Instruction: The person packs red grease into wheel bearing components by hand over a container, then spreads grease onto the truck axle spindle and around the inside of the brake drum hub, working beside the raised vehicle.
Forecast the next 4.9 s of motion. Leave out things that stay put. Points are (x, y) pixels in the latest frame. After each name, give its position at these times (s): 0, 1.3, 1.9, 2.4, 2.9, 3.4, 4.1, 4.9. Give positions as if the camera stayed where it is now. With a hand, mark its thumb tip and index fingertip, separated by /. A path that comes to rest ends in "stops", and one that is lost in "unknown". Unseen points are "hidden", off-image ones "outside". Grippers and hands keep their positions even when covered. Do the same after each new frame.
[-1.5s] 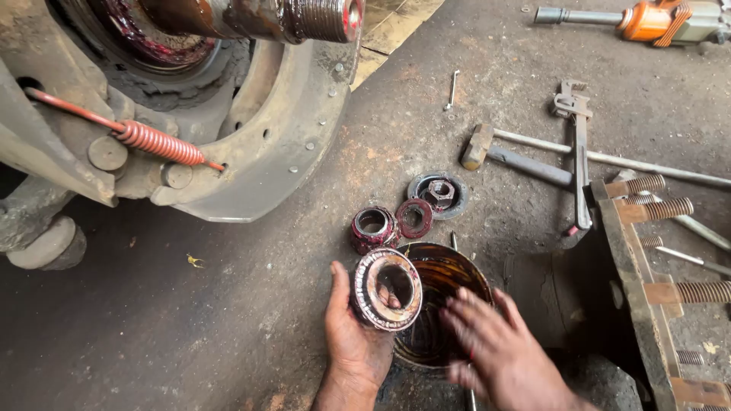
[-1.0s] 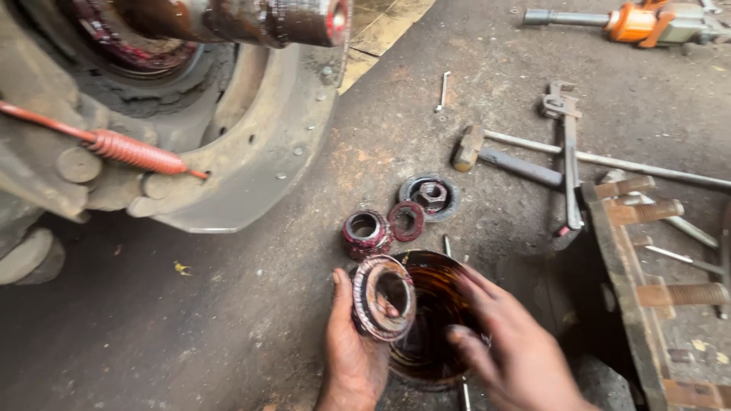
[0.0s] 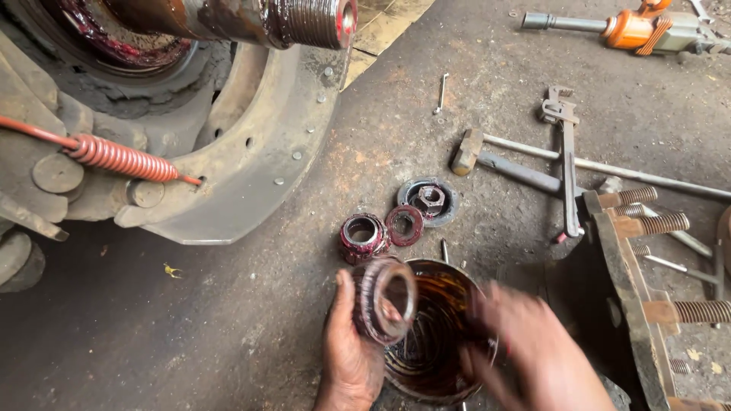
tapered roller bearing: (385, 300) (449, 200) (440, 197) stops
flat keyed washer: (403, 225) (403, 225) (395, 197) (409, 270) (431, 335) (424, 287) (411, 285) (413, 314)
left hand: (339, 275)/(383, 275) (351, 253)/(362, 250) (359, 242)/(373, 241) (361, 254)/(404, 252) (416, 292)/(436, 304) (388, 257)/(412, 258) (371, 262)/(393, 250) (393, 270)/(412, 278)
right hand: (486, 356)/(482, 305) (400, 200)/(396, 183) (396, 206)/(411, 198) (448, 282)/(454, 249) (445, 316)/(437, 299) (432, 266)/(430, 275) (442, 276)/(431, 273) (420, 297)/(418, 282)

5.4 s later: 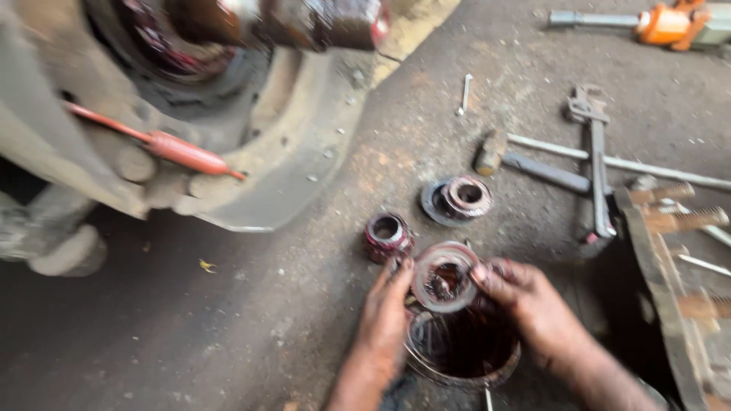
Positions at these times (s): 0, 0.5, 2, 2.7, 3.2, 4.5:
flat keyed washer: (445, 277) (454, 304) (447, 274) (472, 282) (450, 274) (454, 297)
left hand: (404, 262)/(420, 249) (422, 266)/(447, 277) (405, 266)/(433, 256) (447, 272)/(470, 273) (405, 267)/(430, 264) (430, 258)/(435, 272)
right hand: (482, 269)/(465, 271) (459, 284)/(459, 299) (505, 338)/(501, 297) (453, 358)/(471, 242) (518, 372)/(464, 319) (448, 293)/(446, 297)

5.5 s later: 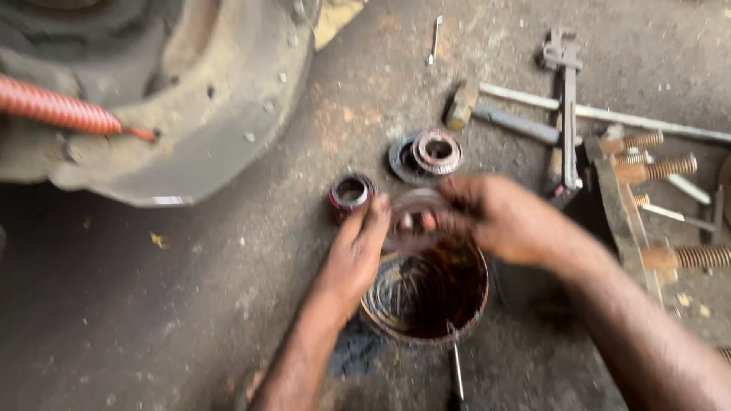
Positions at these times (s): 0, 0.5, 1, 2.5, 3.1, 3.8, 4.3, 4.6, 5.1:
flat keyed washer: (416, 220) (383, 193) (385, 213) (425, 138) stops
thin metal shim ring: hidden hidden hidden hidden hidden (373, 155) (427, 136) (421, 142) (450, 131)
left hand: (379, 204)/(399, 202) (328, 190)/(371, 176) (329, 214)/(379, 205) (378, 235)/(368, 223) (334, 229)/(325, 220) (324, 214)/(316, 208) (368, 198)/(357, 196) (365, 198)/(354, 197) (359, 206)/(354, 197)
right hand: (428, 224)/(419, 212) (413, 199)/(397, 194) (400, 241)/(390, 244) (348, 188)/(362, 184) (332, 196)/(345, 184) (381, 146)/(381, 146) (430, 139)/(426, 142) (438, 149)/(437, 146) (463, 141)/(462, 141)

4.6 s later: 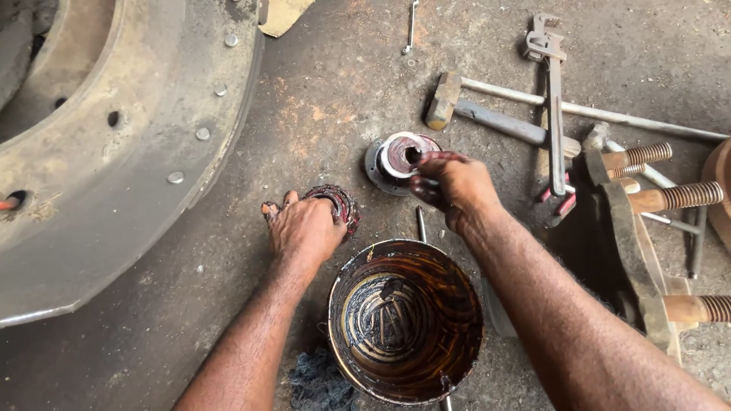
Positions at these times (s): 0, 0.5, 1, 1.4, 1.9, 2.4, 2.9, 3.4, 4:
thin metal shim ring: (404, 155) (438, 142) (451, 140) (424, 150) (418, 151) (413, 144) (410, 165) stops
cylindrical metal spacer sleeve: (328, 205) (325, 206) (279, 219) (247, 224) (227, 246) (232, 255) (257, 244) (366, 283) (374, 335)
left hand: (340, 223)/(327, 220) (333, 232)/(327, 222) (281, 222)/(282, 217) (220, 237)/(234, 229) (179, 271)/(208, 249) (212, 270)/(217, 257) (249, 265)/(258, 253) (324, 318)/(319, 274) (343, 388)/(355, 308)
right hand: (426, 165)/(424, 161) (454, 155)/(453, 153) (465, 155)/(464, 152) (438, 162)/(440, 158) (432, 160)/(442, 156) (429, 149)/(432, 147) (389, 182)/(375, 190) (416, 255)/(388, 254) (423, 240)/(382, 271)

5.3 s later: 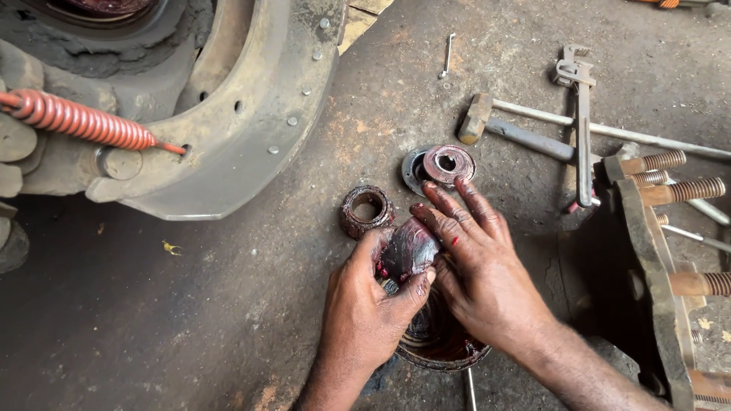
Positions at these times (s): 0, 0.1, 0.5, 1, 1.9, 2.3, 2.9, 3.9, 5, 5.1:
cylindrical metal spacer sleeve: (409, 251) (411, 252) (402, 240) (402, 253) (429, 227) (413, 213) (409, 231) (411, 238) (433, 252) (433, 245)
left hand: (430, 275)/(405, 239) (432, 276)/(405, 239) (426, 260)/(404, 231) (435, 272)/(402, 241) (449, 251)/(413, 210) (419, 223)/(397, 206) (422, 247)/(395, 225) (424, 253)/(399, 229) (407, 248)/(423, 227) (407, 246)/(417, 223)
right hand: (434, 264)/(419, 209) (432, 261)/(417, 210) (426, 241)/(421, 221) (430, 256)/(413, 217) (434, 238)/(414, 236) (454, 222)/(422, 243) (479, 393)/(476, 307) (467, 402)/(486, 327) (416, 303)/(461, 216) (414, 299)/(471, 220)

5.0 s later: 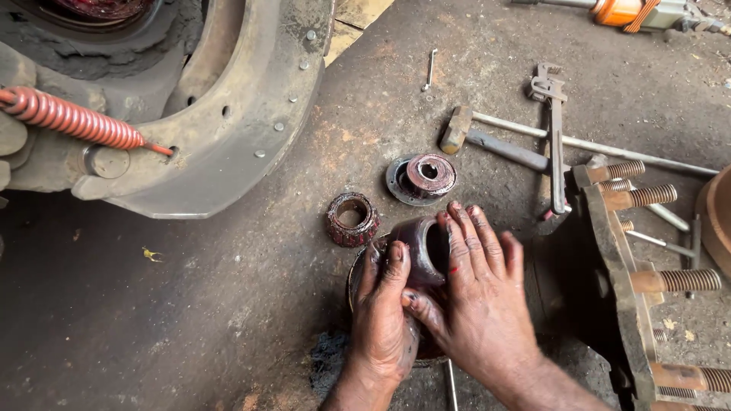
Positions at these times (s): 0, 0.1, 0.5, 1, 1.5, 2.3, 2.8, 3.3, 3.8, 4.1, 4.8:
cylindrical metal spacer sleeve: (418, 251) (417, 244) (401, 250) (391, 261) (409, 260) (393, 253) (408, 245) (433, 251) (425, 254) (431, 249) (436, 258)
left hand: (393, 246)/(409, 228) (393, 244)/(403, 224) (354, 237)/(397, 225) (348, 247)/(387, 235) (367, 242)/(411, 238) (352, 242)/(382, 233) (362, 217)/(417, 228) (440, 279)/(406, 234) (420, 274)/(405, 249) (434, 279)/(419, 212) (425, 271)/(420, 255)
right hand: (402, 301)/(444, 216) (400, 296)/(453, 221) (427, 346)/(449, 280) (475, 384)/(465, 314) (427, 329)/(432, 234) (496, 386)/(464, 345) (410, 273)/(411, 210) (474, 234)/(421, 236) (415, 271)/(421, 239) (439, 253)/(425, 246) (425, 272)/(429, 247)

